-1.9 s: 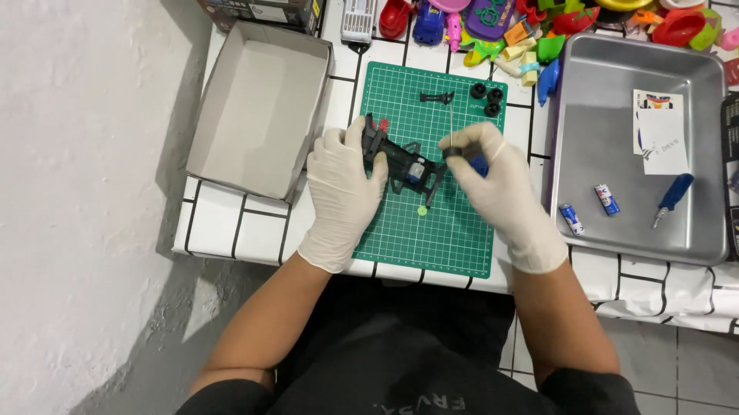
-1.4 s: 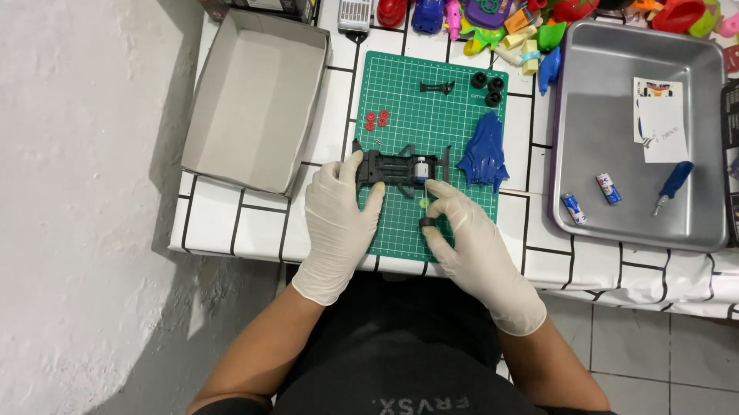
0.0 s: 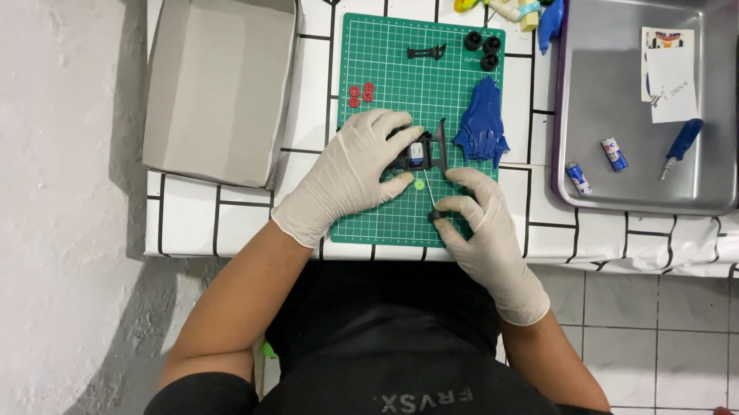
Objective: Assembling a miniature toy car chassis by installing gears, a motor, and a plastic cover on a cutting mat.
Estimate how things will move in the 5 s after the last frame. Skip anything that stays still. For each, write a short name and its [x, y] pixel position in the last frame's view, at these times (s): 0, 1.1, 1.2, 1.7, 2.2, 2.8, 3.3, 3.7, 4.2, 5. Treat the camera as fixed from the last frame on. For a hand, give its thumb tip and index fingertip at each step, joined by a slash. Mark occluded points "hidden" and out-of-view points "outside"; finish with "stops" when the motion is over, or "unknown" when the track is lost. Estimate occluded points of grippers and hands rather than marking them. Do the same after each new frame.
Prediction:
black wheel with metal axle: [436, 214] [431, 207] [432, 207] [433, 207] [432, 204] [430, 199] [428, 196] [429, 192] [430, 185] [432, 181]
small light green gear: [419, 184] [420, 186] [420, 185] [428, 133] [425, 129] stops
left hand: [410, 178]/[420, 131] [431, 188]/[415, 175] [430, 187]/[415, 177] [428, 134]/[423, 138] [420, 131]/[419, 132] [416, 134]/[417, 137] [414, 134]/[419, 135] [414, 133]/[416, 140] stops
right hand: [437, 217]/[438, 208] [433, 208]/[437, 201] [433, 210]/[436, 202] [435, 210]/[438, 202] [437, 207]/[438, 199] [435, 202]/[436, 195] [432, 194]/[434, 187] [433, 191]/[432, 185] [432, 186]/[434, 181] [437, 182]/[436, 176]

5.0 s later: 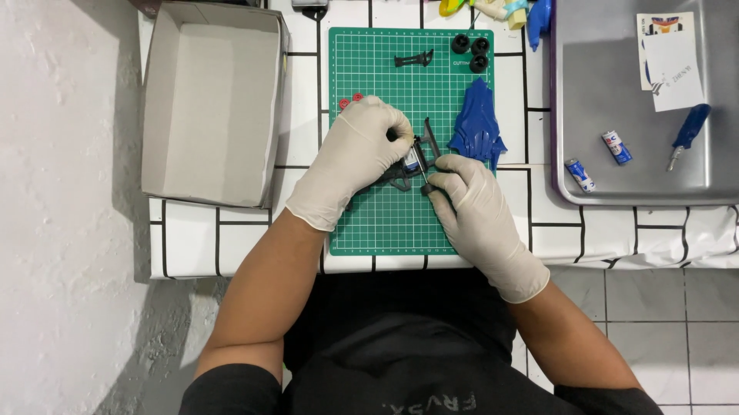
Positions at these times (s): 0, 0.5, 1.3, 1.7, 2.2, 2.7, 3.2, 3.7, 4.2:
black toy car chassis: [398, 169] [392, 135] [392, 70] [404, 79] stops
black wheel with metal axle: [428, 188] [444, 151] [442, 36] [454, 46] [456, 44] stops
small light green gear: [412, 137] [403, 99] [376, 34] [389, 51] [393, 52] [397, 50] [394, 51] hidden hidden
left hand: [407, 143]/[405, 148] [402, 99]/[405, 84] [379, 44]/[373, 34] [392, 55]/[384, 47] [387, 52]/[385, 31] [395, 53]/[390, 28] [393, 51]/[389, 28] [396, 53]/[389, 35] [394, 53]/[389, 34]
right hand: [434, 189]/[432, 183] [447, 145]/[447, 133] [435, 36]/[455, 9] [449, 51]/[457, 29] [450, 50]/[455, 31] [453, 49]/[459, 30] [451, 50]/[457, 28] [454, 48]/[460, 17] [450, 50]/[457, 21]

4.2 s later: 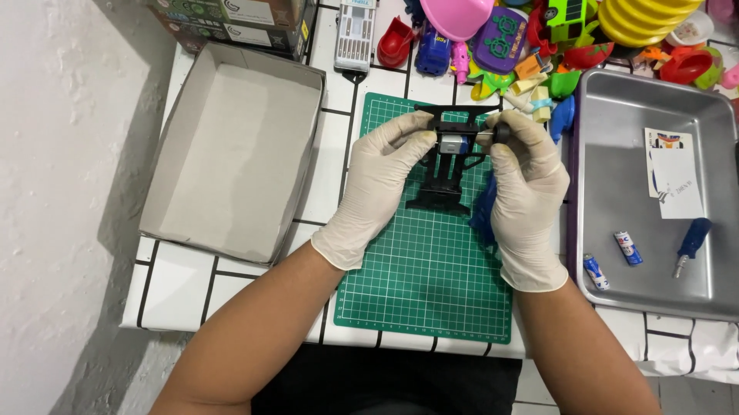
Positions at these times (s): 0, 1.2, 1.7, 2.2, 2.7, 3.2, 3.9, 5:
black wheel with metal axle: [501, 134] [496, 136] [493, 137] [496, 140] [497, 142] [493, 145] [495, 142] [489, 153]
right hand: [494, 142]/[504, 117] [490, 141]/[499, 120] [488, 145]/[497, 123] [489, 143]/[493, 131] [494, 140]/[493, 135] [478, 149]/[495, 130] [485, 145]/[501, 129] [469, 160]/[488, 136]

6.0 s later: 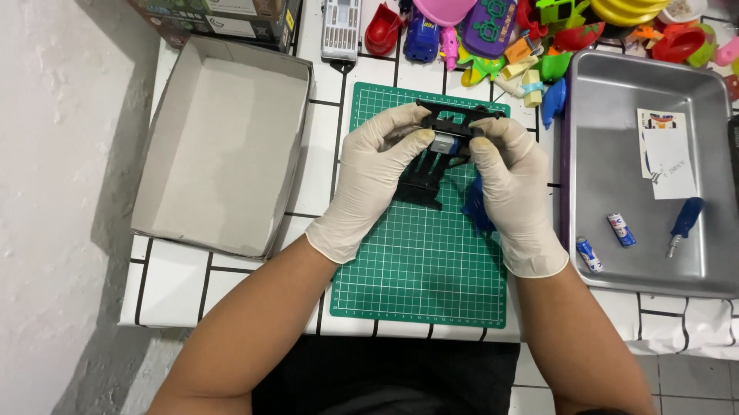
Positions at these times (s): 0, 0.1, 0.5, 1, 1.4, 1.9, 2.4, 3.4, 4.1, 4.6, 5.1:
black toy car chassis: [434, 158] [434, 158] [457, 144] [459, 138] [433, 127] [408, 102] [407, 120] [397, 128] [409, 135] stops
black wheel with metal axle: [477, 135] [474, 135] [499, 132] [483, 145] [469, 156] hidden hidden hidden [385, 183] stops
small light green gear: hidden hidden [471, 105] [497, 93] [485, 107] [440, 143] [430, 162] [427, 163] [430, 176] stops
left hand: [437, 131]/[428, 110] [437, 130]/[428, 107] [398, 98]/[424, 98] [466, 177]/[463, 124] [418, 168]/[408, 166] [392, 111]/[406, 116] [393, 111]/[414, 94] [399, 104]/[422, 101] [390, 111]/[436, 125] [388, 111]/[437, 105] [404, 122]/[435, 141]
right hand: [473, 138]/[475, 126] [463, 143]/[471, 116] [496, 127]/[498, 112] [500, 131]/[500, 106] [460, 159]/[461, 126] [455, 162]/[449, 122] [423, 178]/[428, 149] [449, 166]/[434, 159] [439, 167]/[442, 173] stops

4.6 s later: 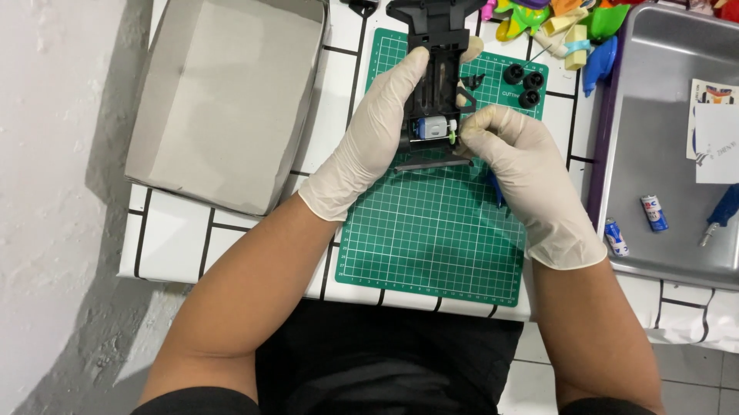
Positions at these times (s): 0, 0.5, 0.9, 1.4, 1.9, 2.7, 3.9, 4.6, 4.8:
black toy wheel: [529, 99] [529, 99] [529, 99] [518, 104] [510, 95] [476, 122] [471, 125] stops
left hand: [419, 51]/[475, 50] [437, 66]/[468, 93] [417, 50]/[464, 45] [431, 51]/[460, 66] [432, 46]/[466, 64] [432, 51]/[467, 59] [415, 55]/[456, 60] [416, 54]/[462, 57] [416, 54]/[463, 58]
right hand: [464, 134]/[465, 136] [463, 132]/[467, 138] [547, 95]/[531, 81] [533, 110]/[525, 95] [514, 108]/[520, 74] [471, 131]/[475, 104] [478, 128]/[474, 114] stops

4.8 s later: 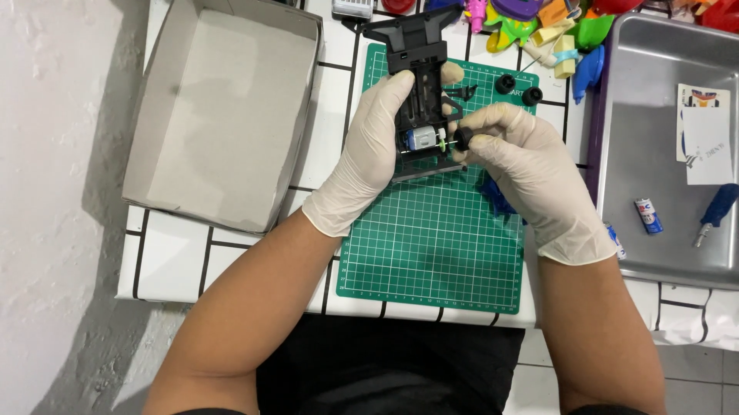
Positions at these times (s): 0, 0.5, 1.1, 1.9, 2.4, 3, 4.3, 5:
black toy car chassis: [420, 99] [438, 95] [425, 94] [426, 97] [424, 97] [438, 96] [432, 101] [433, 102]
left hand: [409, 73]/[455, 75] [427, 63]/[474, 68] [417, 65]/[451, 70] [421, 72]/[451, 82] [430, 71]/[459, 77] [440, 73]/[464, 76] [441, 82]/[466, 85] [441, 84]/[466, 89]
right hand: [473, 140]/[466, 128] [479, 141]/[478, 120] [461, 147]/[463, 128] [460, 152]/[464, 136] [457, 151]/[460, 134] [464, 143]/[468, 124] [475, 138]/[485, 118] [472, 131]/[481, 124]

